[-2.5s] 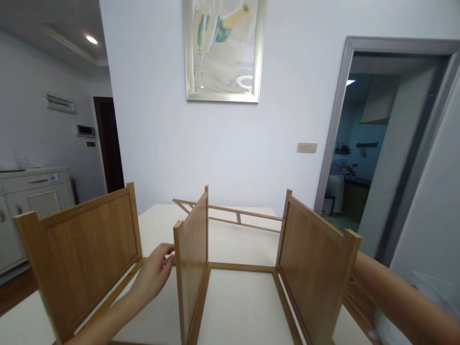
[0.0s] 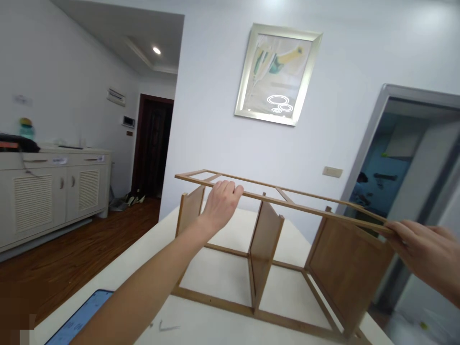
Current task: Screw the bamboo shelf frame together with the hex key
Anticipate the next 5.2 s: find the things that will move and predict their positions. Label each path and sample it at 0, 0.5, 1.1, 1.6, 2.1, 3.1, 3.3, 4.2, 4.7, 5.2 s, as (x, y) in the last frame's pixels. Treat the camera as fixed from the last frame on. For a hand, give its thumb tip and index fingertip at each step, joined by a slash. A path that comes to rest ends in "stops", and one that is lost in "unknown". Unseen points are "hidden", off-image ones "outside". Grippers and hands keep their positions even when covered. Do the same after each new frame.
ladder-shaped bamboo side frame: (285, 196) (285, 200) (275, 202) (320, 154) (336, 78) (272, 180) (278, 181) (267, 197) (270, 203) (269, 204)
left hand: (236, 192)/(237, 195) (228, 197)/(232, 199) (227, 199)/(225, 201) (256, 167)/(240, 165) (225, 104)/(205, 118) (311, 261)/(311, 275) (270, 237)/(268, 230) (220, 197)/(215, 200) (224, 199)/(219, 199) (189, 222)/(173, 209)
right hand: (381, 234)/(388, 234) (386, 235)/(382, 236) (394, 243)/(441, 229) (417, 270)/(432, 249) (358, 320)/(353, 283) (346, 317)/(324, 292) (388, 300)/(369, 294) (353, 227)/(349, 226) (349, 230)/(347, 229) (388, 258)/(421, 249)

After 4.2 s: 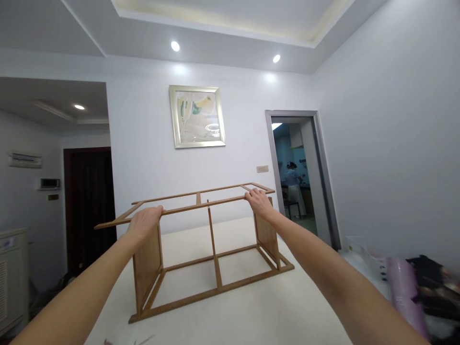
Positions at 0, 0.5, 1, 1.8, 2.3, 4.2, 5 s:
ladder-shaped bamboo side frame: (198, 199) (203, 203) (203, 204) (203, 204) (203, 204) (207, 204) (208, 203)
left hand: (162, 211)/(160, 216) (168, 212)/(164, 215) (141, 240)/(124, 235) (134, 297)/(136, 292) (131, 300)/(131, 301) (149, 210)/(136, 215) (156, 219)/(147, 217)
right hand: (248, 197)/(248, 197) (248, 200)/(250, 200) (265, 205)/(275, 195) (276, 259)/(281, 260) unknown

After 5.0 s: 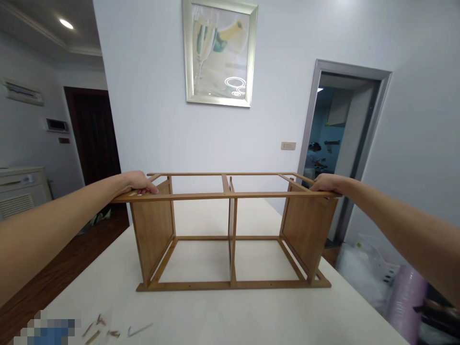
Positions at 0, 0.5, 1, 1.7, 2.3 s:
bamboo shelf unit with three panels: (233, 238) (230, 202) (228, 219) (229, 229) (228, 229)
ladder-shaped bamboo side frame: (226, 184) (224, 189) (224, 229) (225, 255) (225, 258)
left hand: (158, 192)/(146, 189) (161, 192)/(153, 188) (152, 232)/(141, 230) (149, 252)/(138, 254) (140, 256)/(136, 260)
right hand: (310, 192)/(312, 193) (299, 194)/(303, 192) (303, 228)/(311, 230) (305, 251)/(312, 257) (314, 270)/(318, 274)

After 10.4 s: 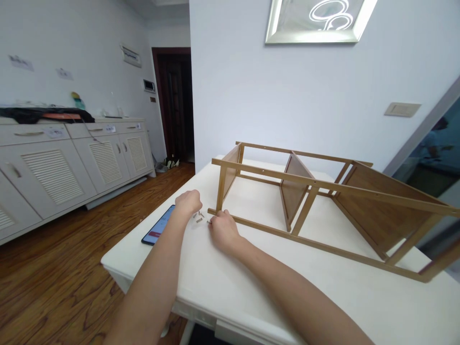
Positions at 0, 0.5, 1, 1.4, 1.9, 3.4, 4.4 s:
small metal screw: hidden hidden hidden (224, 215) (291, 254) outside outside
left hand: (196, 204)/(196, 202) (203, 210)/(204, 210) (196, 219)/(201, 215) (203, 225)/(211, 223) (205, 229)/(209, 223) (423, 218)/(415, 206) (410, 218)/(426, 206)
right hand: (212, 223)/(213, 225) (214, 227)/(213, 227) (215, 228)/(210, 227) (230, 215)/(225, 215) (295, 255)/(288, 250) outside outside

